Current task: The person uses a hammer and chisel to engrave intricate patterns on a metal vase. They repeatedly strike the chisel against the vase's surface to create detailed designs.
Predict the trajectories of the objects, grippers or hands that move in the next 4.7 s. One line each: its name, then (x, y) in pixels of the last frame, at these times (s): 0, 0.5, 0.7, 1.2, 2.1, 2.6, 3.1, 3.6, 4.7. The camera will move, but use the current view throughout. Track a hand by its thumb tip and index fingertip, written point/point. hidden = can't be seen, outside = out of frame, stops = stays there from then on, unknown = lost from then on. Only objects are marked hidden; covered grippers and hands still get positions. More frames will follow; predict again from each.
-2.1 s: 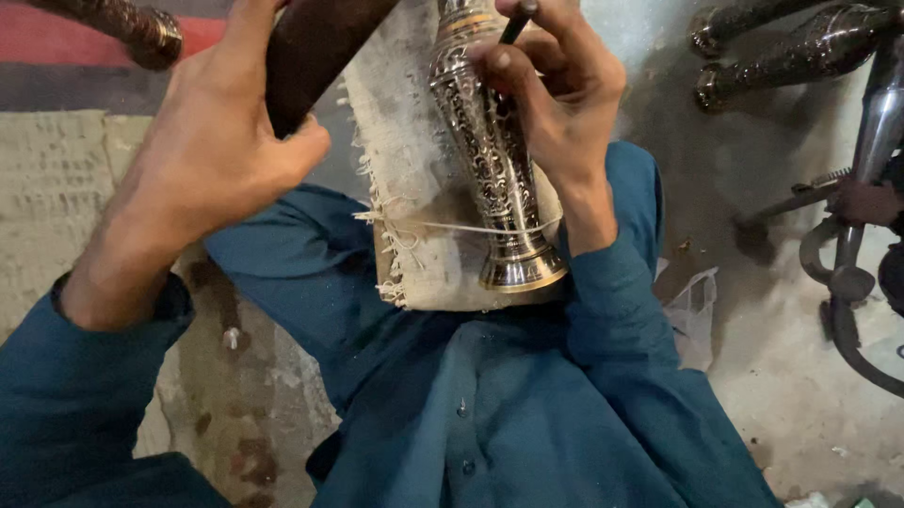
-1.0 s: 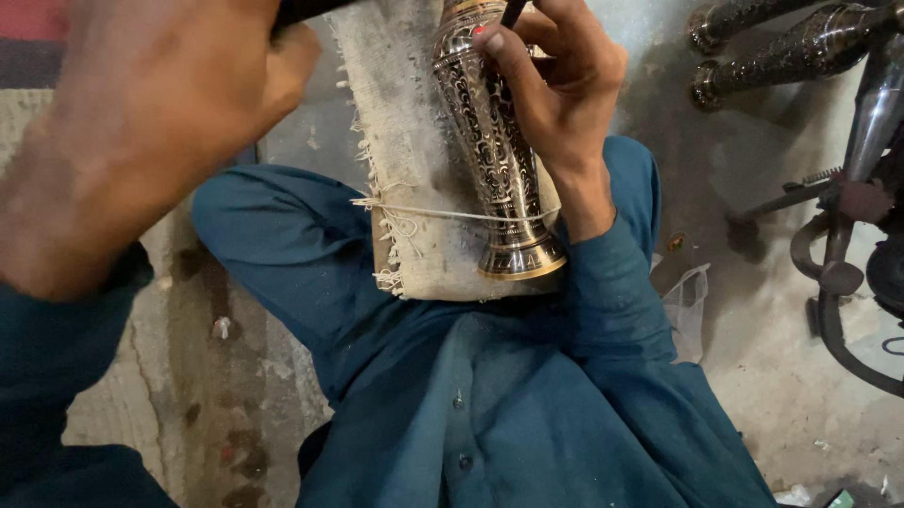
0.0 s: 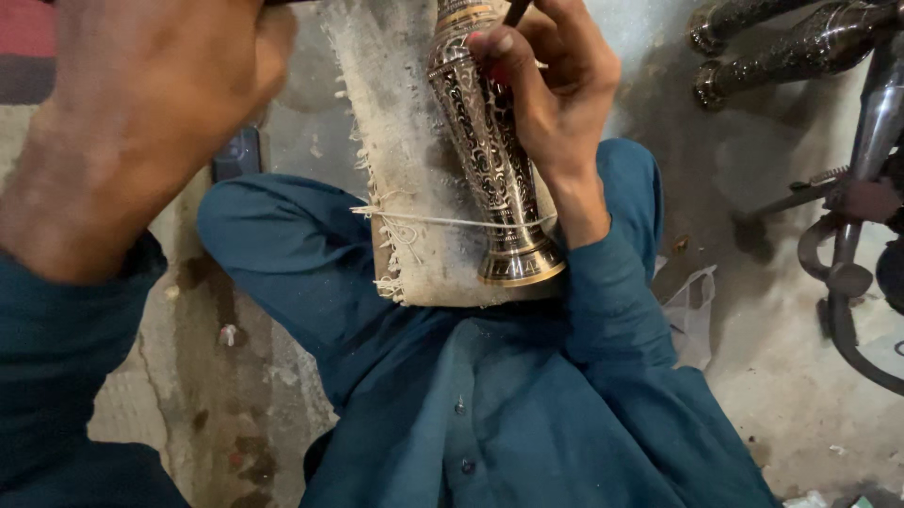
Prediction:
dark wooden mallet stick: (290, 3) outside outside (277, 62) (301, 0) outside outside outside (257, 96)
thin metal chisel with red wrap: (514, 17) (500, 7) (569, 7) (501, 3) outside (474, 1) (472, 6) (471, 3) (471, 10)
left hand: (266, 31)/(252, 32) (219, 14)/outside (263, 77)/outside (371, 148)/(333, 92) (284, 46)/outside (266, 32)/outside (256, 36)/outside (266, 7)/outside (368, 161)/(322, 112)
right hand: (503, 32)/outside (502, 31)/outside outside (495, 21)/outside (471, 21)/outside (468, 27)/outside (469, 27)/outside (468, 28)/outside (471, 33)/(473, 6)

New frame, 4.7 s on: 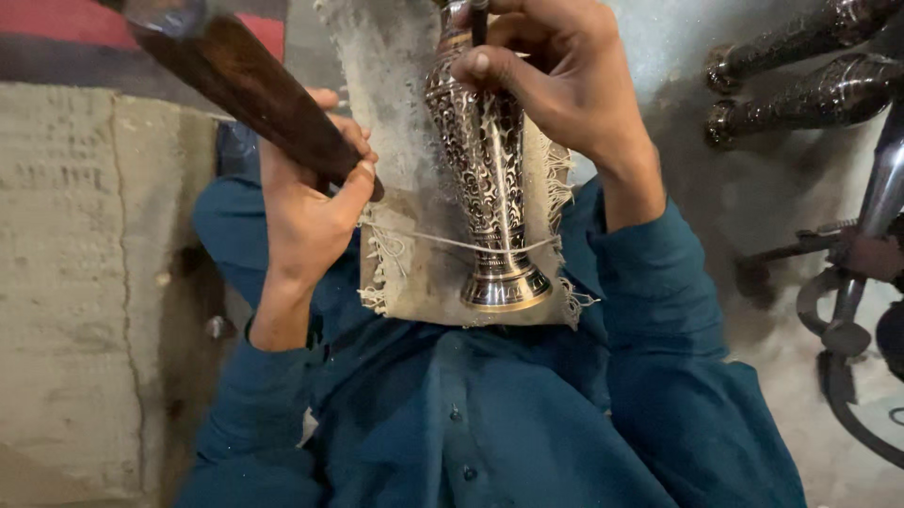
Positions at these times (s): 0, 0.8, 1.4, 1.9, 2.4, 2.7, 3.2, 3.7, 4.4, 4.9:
dark wooden mallet stick: (261, 96) (288, 72) (302, 82) (314, 68) (300, 63) (300, 41) (303, 22) (324, 39) (305, 102) (291, 85)
thin metal chisel with red wrap: (479, 31) (487, 33) (493, 36) (496, 34) (494, 30) (490, 26) (485, 20) outside (473, 38) (469, 42)
left hand: (367, 169)/(325, 117) (321, 89)/(290, 50) (300, 106)/(287, 77) (292, 90)/(286, 98) (307, 77)/(291, 85) (285, 75)/(285, 43) (296, 47)/(279, 9) (295, 107)/(273, 18) (358, 152)/(311, 90) (323, 132)/(265, 18)
right hand: (477, 53)/(481, 27) (484, 51)/(484, 40) (492, 48)/(493, 56) (496, 52)/(493, 30) (494, 50)/(484, 6) (488, 49)/(479, 8) (478, 40)/outside (497, 18)/outside (467, 70)/(470, 31) (467, 73)/(466, 29)

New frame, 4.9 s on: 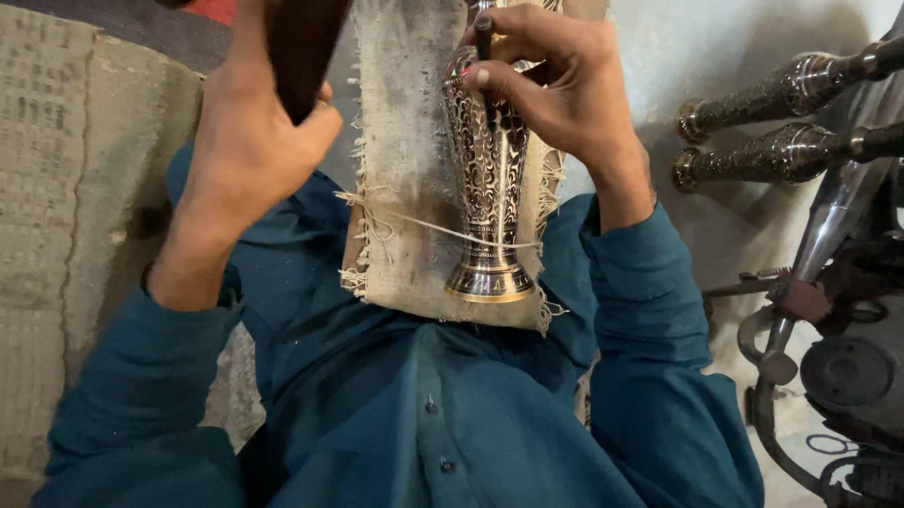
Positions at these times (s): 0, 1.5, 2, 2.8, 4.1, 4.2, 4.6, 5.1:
dark wooden mallet stick: (305, 49) (327, 35) (325, 27) (301, 32) (257, 172) (249, 168) (293, 156) (318, 109)
thin metal chisel with red wrap: (483, 45) (483, 50) (483, 48) (460, 44) (489, 104) (465, 94) (457, 83) (450, 73)
left hand: (328, 104)/outside (314, 71)/outside (302, 58)/outside (288, 82)/outside (265, 220)/(239, 177) (267, 224)/(248, 183) (330, 234)/(301, 185) (331, 175)/(295, 121)
right hand: (477, 74)/(483, 32) (478, 79)/(480, 46) (484, 75)/(479, 36) (467, 72)/(465, 39) (496, 133)/(498, 94) (475, 131)/(469, 83) (464, 117)/(472, 98) (453, 101)/(455, 88)

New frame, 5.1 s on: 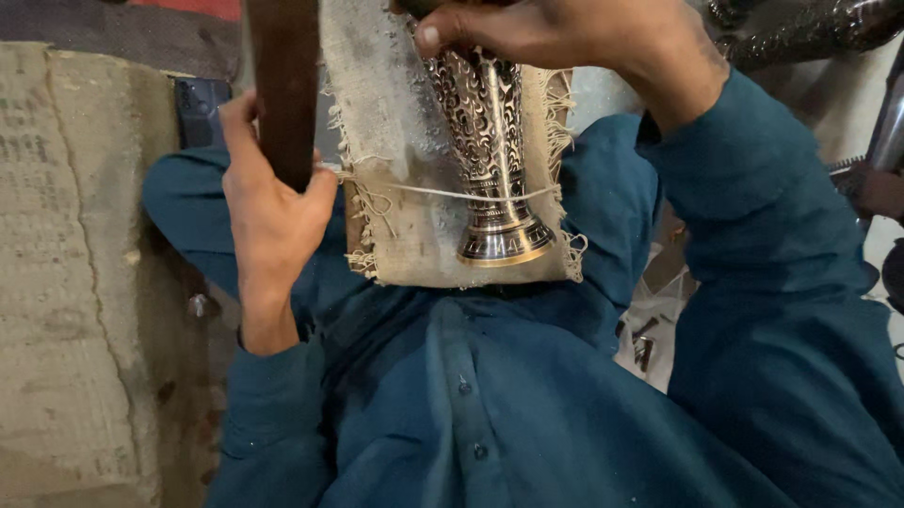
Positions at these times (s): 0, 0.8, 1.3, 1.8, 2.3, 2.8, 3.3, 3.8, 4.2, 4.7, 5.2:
dark wooden mallet stick: (287, 85) (319, 39) (284, 45) (288, 37) (310, 22) (302, 21) (258, 57) (243, 67) (315, 163) (297, 186) (297, 186)
thin metal chisel with red wrap: (418, 8) (417, 8) (415, 4) (417, 7) (426, 2) outside (406, 0) (502, 66) (552, 101) (598, 132) (602, 143)
engraved metal vase: (480, 113) (480, 113) (480, 113) (480, 113) (480, 113) (480, 113) (480, 113) (480, 113) (480, 113) (471, 86) (473, 88)
left hand: (319, 155)/(265, 104) (287, 112)/(243, 23) (283, 100)/(236, 19) (274, 103)/(246, 16) (287, 98)/(244, 2) (313, 100)/(255, 2) (294, 112)/(249, 23) (288, 143)/(217, 59) (312, 219)/(310, 147) (546, 259)/(571, 230) (540, 253)/(555, 244)
right hand: (428, 42)/(428, 26) (431, 43)/(435, 19) (437, 46)/(428, 8) (439, 47)/outside (448, 38)/outside (452, 9)/outside (431, 30)/outside outside (476, 21)/outside (581, 105)/(582, 133) (609, 132)/(611, 121)

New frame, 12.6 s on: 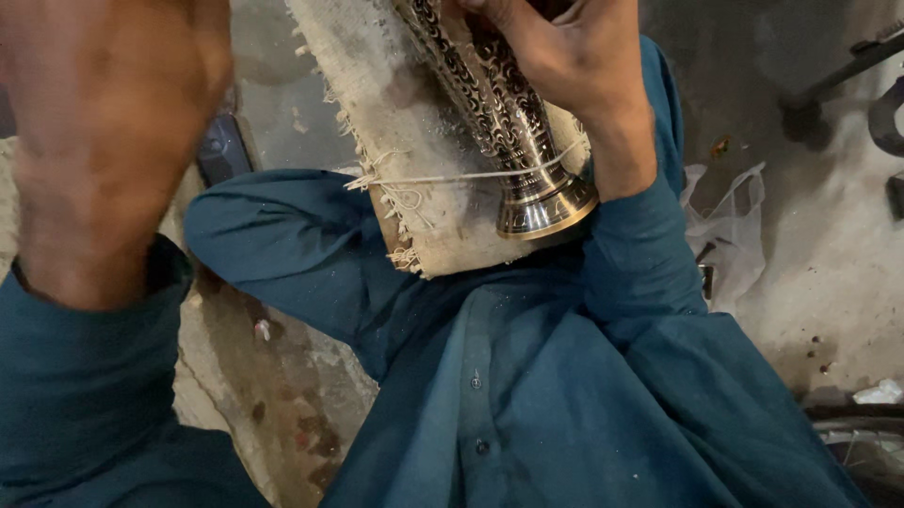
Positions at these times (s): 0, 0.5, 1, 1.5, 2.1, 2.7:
dark wooden mallet stick: hidden (220, 65) (270, 86) (263, 51) (269, 21) (282, 1)
left hand: (200, 31)/(192, 43) (317, 90)/(268, 40) (337, 119)/(279, 49) (234, 102)/(210, 55) (213, 80)/(193, 36) (204, 60)/(190, 33)

